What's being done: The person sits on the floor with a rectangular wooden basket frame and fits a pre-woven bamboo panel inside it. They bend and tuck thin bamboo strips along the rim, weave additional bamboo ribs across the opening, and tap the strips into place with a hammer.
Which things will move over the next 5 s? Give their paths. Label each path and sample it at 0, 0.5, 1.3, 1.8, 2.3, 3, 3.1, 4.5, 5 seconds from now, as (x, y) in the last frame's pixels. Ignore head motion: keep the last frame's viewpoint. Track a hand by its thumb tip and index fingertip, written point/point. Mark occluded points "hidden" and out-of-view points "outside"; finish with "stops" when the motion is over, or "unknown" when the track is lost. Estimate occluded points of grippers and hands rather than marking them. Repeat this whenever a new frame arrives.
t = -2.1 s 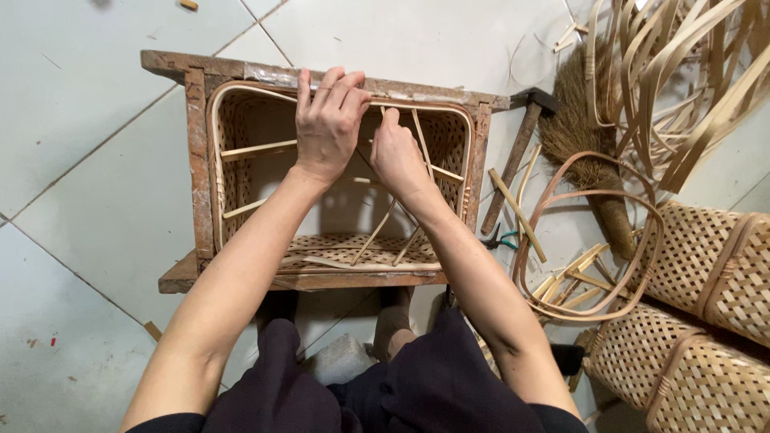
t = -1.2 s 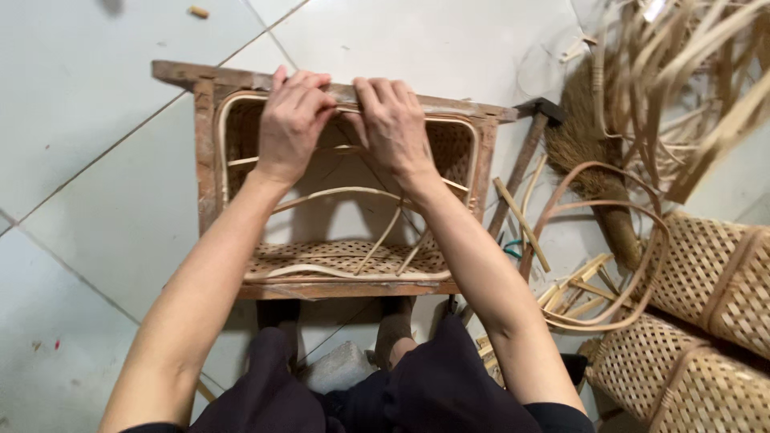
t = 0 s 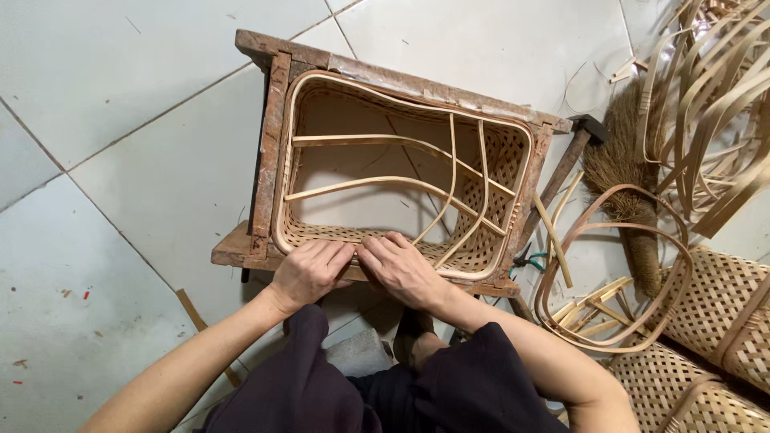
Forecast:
thin bamboo rib strip: (553, 238) (553, 238) (475, 212) (416, 193) (426, 199) (413, 204) (416, 203) (418, 190) (418, 190)
thin bamboo rib strip: (556, 213) (556, 213) (556, 213) (556, 213) (556, 213) (556, 213) (556, 213) (419, 282) (423, 272)
left hand: (351, 278)/(349, 244) (347, 277)/(345, 253) (352, 293)/(353, 255) (361, 287)/(358, 260) (393, 209)/(383, 178) (399, 109)/(404, 104) (399, 112)/(404, 104) (341, 280)/(344, 249) (342, 266)/(340, 257)
right hand: (375, 271)/(362, 245) (368, 279)/(354, 253) (596, 166)/(591, 160) (441, 116)/(427, 120) (427, 126)/(427, 130) (413, 135)/(420, 131) (413, 136)/(420, 131) (380, 274)/(366, 246) (375, 268)/(367, 254)

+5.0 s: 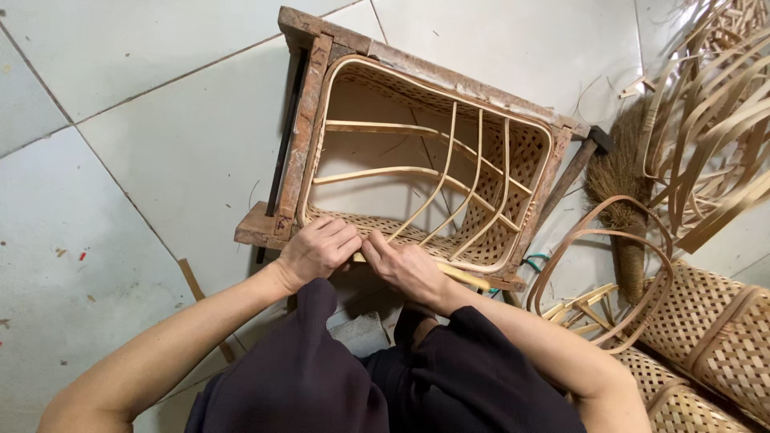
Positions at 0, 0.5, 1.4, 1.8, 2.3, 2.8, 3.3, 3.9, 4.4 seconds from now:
hammer with wooden handle: (575, 168) (575, 168) (575, 168) (575, 168) (575, 168) (575, 168) (575, 168) (563, 175) (621, 130)
thin bamboo rib strip: (427, 265) (448, 189) (419, 179) (425, 185) (418, 174) stops
left hand: (350, 251)/(350, 242) (402, 99)/(412, 73) (408, 89)/(406, 83) (408, 87)/(406, 82) (395, 111)/(401, 94) (341, 273)/(336, 241) (341, 269)/(337, 241) (279, 223)/(259, 170) (303, 205)/(279, 153)
right hand: (381, 257)/(374, 242) (493, 82)/(464, 84) (421, 94)/(415, 109) (415, 101)/(421, 114) (441, 130)/(449, 106) (364, 280)/(364, 249) (364, 266)/(357, 245) (542, 185)/(571, 168) (593, 151)/(590, 150)

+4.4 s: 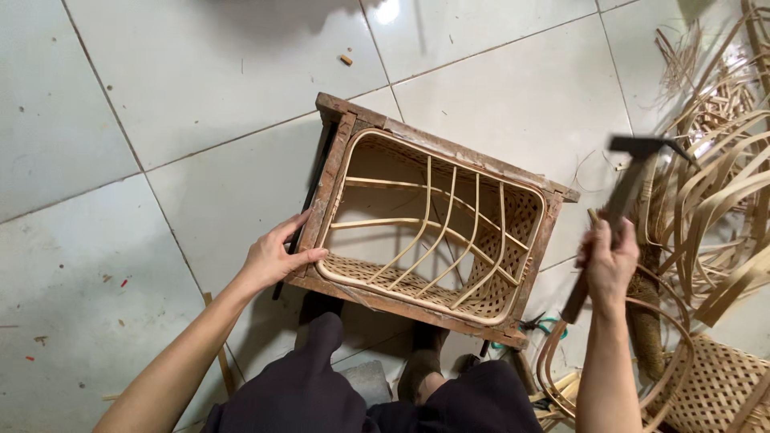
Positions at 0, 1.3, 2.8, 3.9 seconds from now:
hammer with wooden handle: (617, 204) (416, 316) (526, 352) (562, 251)
left hand: (324, 255)/(308, 209) (307, 232)/(308, 211) (327, 297)/(358, 280) (319, 300)/(350, 284)
right hand: (595, 222)/(592, 221) (434, 335)/(413, 301) (517, 387)/(536, 364) (548, 278)/(574, 257)

